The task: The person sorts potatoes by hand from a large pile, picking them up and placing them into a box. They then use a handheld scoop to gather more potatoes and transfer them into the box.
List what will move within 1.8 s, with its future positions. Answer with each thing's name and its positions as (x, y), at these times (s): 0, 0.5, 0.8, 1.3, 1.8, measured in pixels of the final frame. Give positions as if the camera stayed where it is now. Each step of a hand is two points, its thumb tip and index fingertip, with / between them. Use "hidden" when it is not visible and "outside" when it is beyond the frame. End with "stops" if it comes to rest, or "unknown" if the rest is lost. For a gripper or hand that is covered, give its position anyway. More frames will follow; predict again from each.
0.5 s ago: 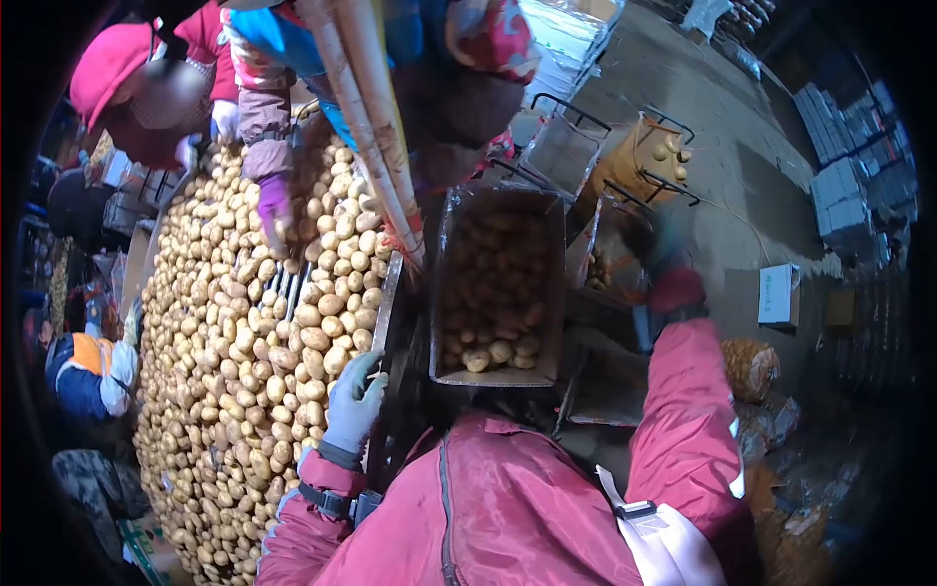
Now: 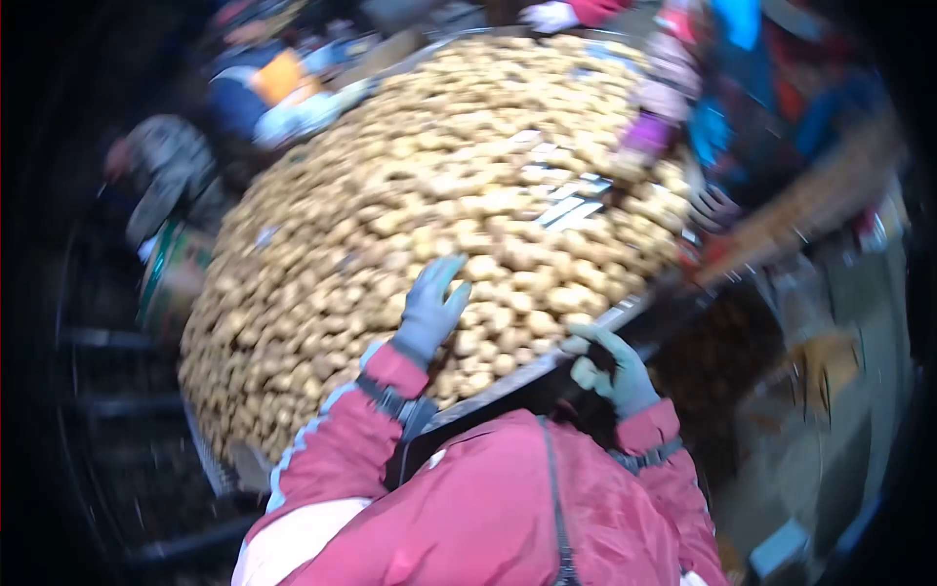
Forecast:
yellow-brown potato: hidden (348, 182) (427, 182) (470, 214) (470, 214)
left hand: (464, 290)/(460, 263) (354, 186)/(336, 183) (437, 194)/(426, 173) (353, 234)/(335, 215) (312, 337)/(282, 321)
right hand: (602, 335)/(576, 331) (539, 313)/(519, 321) (497, 292)/(481, 301) (462, 315)/(453, 317) (355, 396)/(348, 386)

